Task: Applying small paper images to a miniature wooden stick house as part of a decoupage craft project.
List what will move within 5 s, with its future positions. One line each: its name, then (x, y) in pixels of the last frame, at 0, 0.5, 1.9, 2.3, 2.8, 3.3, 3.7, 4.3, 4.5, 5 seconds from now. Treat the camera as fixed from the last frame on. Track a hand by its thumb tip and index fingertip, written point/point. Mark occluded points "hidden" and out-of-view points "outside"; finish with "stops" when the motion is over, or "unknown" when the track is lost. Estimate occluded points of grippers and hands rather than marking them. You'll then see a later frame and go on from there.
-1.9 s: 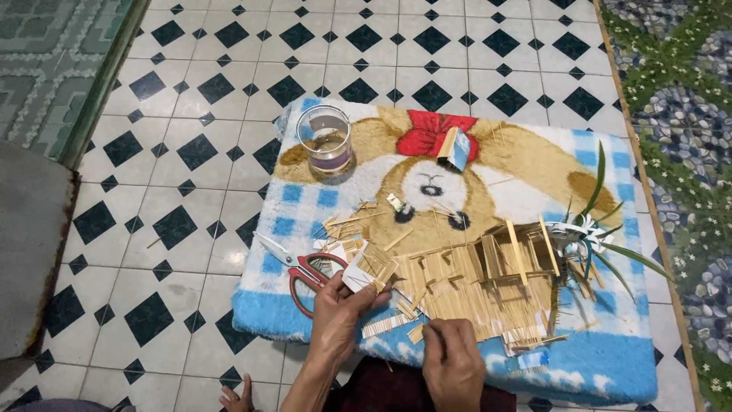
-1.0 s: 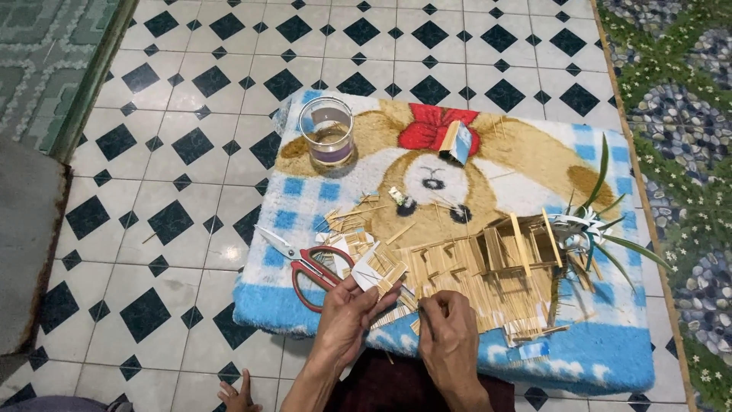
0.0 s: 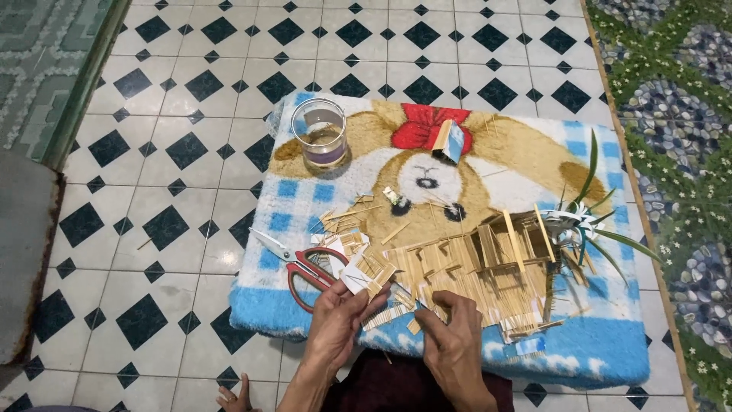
small paper-backed stick panel with blue picture: (367, 272) (374, 274) (389, 298) (389, 297) (388, 298) (388, 294) (382, 298) (389, 297) stops
thin wooden toothpick: (413, 300) (424, 310) hidden hidden hidden hidden hidden (380, 325) (381, 325) hidden
left hand: (365, 294)/(369, 278) (372, 298)/(377, 279) (375, 324)/(376, 301) (376, 322)/(372, 303) stops
right hand: (423, 326)/(416, 316) (447, 327)/(449, 316) (393, 339)/(388, 324) (390, 338)/(386, 324) (387, 338)/(383, 322) (386, 323)/(382, 311) (387, 305)/(384, 295) (390, 339)/(387, 327) stops

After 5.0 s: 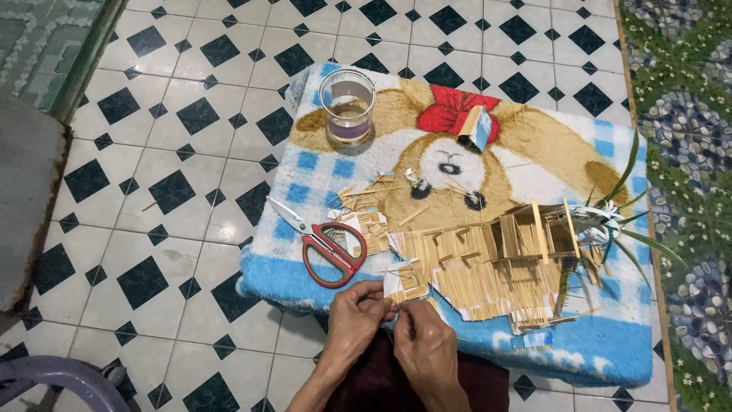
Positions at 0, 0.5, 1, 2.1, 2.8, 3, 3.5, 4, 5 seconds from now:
right hand: (405, 318)/(403, 309) (400, 316)/(404, 322) (404, 314)/(402, 315) (405, 312)/(405, 303) (408, 311)/(405, 306) (408, 311)/(407, 310) (403, 312)/(406, 306) (397, 317)/(397, 308) (402, 317)/(395, 293)

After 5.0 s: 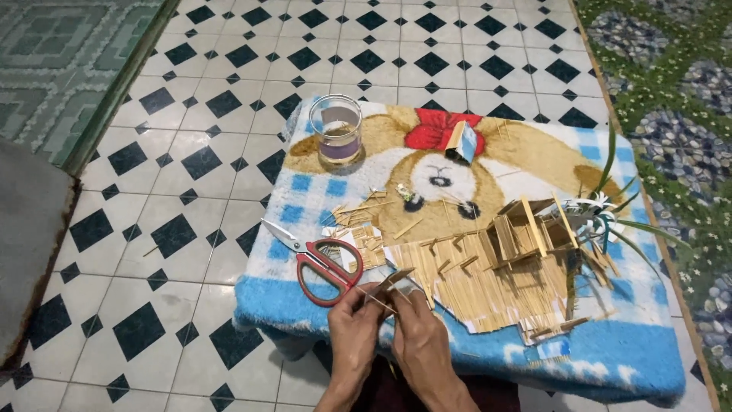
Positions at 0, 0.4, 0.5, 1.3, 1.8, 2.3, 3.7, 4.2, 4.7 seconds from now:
small paper-backed stick panel with blue picture: (391, 282) (392, 280) (396, 281) (396, 286) (406, 290) (403, 288) (424, 282) (452, 271) (470, 283)
thin wooden toothpick: (376, 300) (377, 297) (378, 298) (379, 300) (392, 304) (387, 303) hidden hidden hidden
left hand: (383, 299)/(385, 288) (384, 300)/(385, 288) (384, 301)/(386, 289) (388, 305)/(389, 289) (387, 302)/(392, 290) (391, 304)/(392, 289) (393, 292)/(403, 271) (419, 312)/(407, 269) (457, 310)/(456, 276)
right hand: (401, 319)/(391, 292) (391, 309)/(387, 292) (390, 311)/(385, 293) (395, 309)/(391, 301) (399, 314)/(395, 305) (399, 312)/(395, 299) (436, 304)/(435, 301) (460, 295)/(460, 295) (475, 302)/(472, 302)

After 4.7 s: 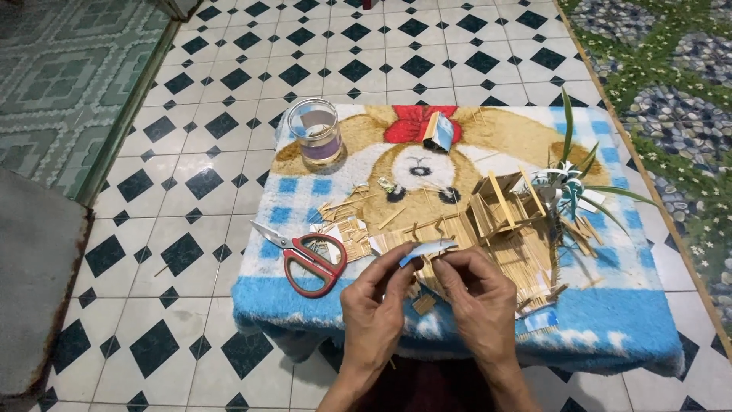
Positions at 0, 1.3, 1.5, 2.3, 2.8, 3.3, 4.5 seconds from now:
small paper-backed stick panel with blue picture: (427, 251) (426, 256) (427, 255) (431, 290) (430, 290) (424, 286) (436, 203)
thin wooden toothpick: hidden (444, 275) (441, 275) (441, 291) (439, 289) hidden hidden
left hand: (413, 275)/(411, 245) (406, 276)/(405, 259) (404, 278)/(402, 260) (435, 299)/(433, 284) (431, 299)/(432, 280) (421, 297)/(428, 277) (428, 221)/(376, 180)
right hand: (435, 270)/(434, 270) (423, 295)/(424, 290) (428, 303)/(430, 283) (443, 306)/(444, 314) (440, 304)/(441, 316) (435, 307)/(434, 300) (443, 217)/(447, 217)

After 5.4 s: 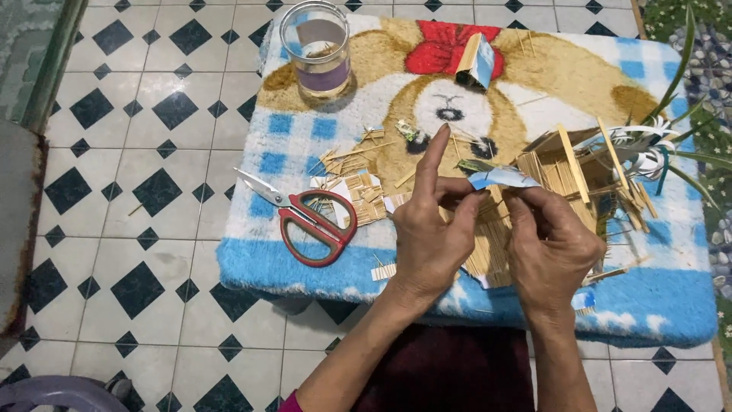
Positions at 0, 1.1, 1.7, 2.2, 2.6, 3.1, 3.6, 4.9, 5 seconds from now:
left hand: (474, 201)/(441, 129) (476, 203)/(448, 137) (478, 203)/(451, 136) (475, 202)/(454, 136) (477, 201)/(455, 134) (473, 204)/(451, 139) (473, 203)/(454, 142) (468, 207)/(458, 153) (468, 207)/(460, 156)

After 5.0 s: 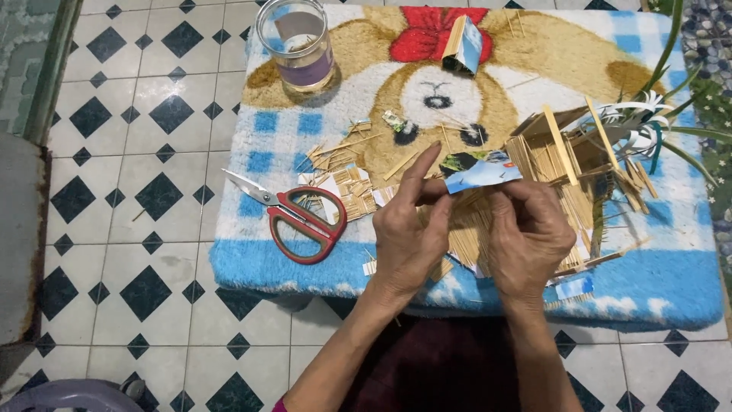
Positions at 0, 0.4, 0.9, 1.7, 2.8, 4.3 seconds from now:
left hand: (449, 197)/(435, 145) (446, 196)/(437, 148) (443, 200)/(433, 148) (440, 198)/(430, 149) (446, 198)/(438, 160) (458, 205)/(433, 152)

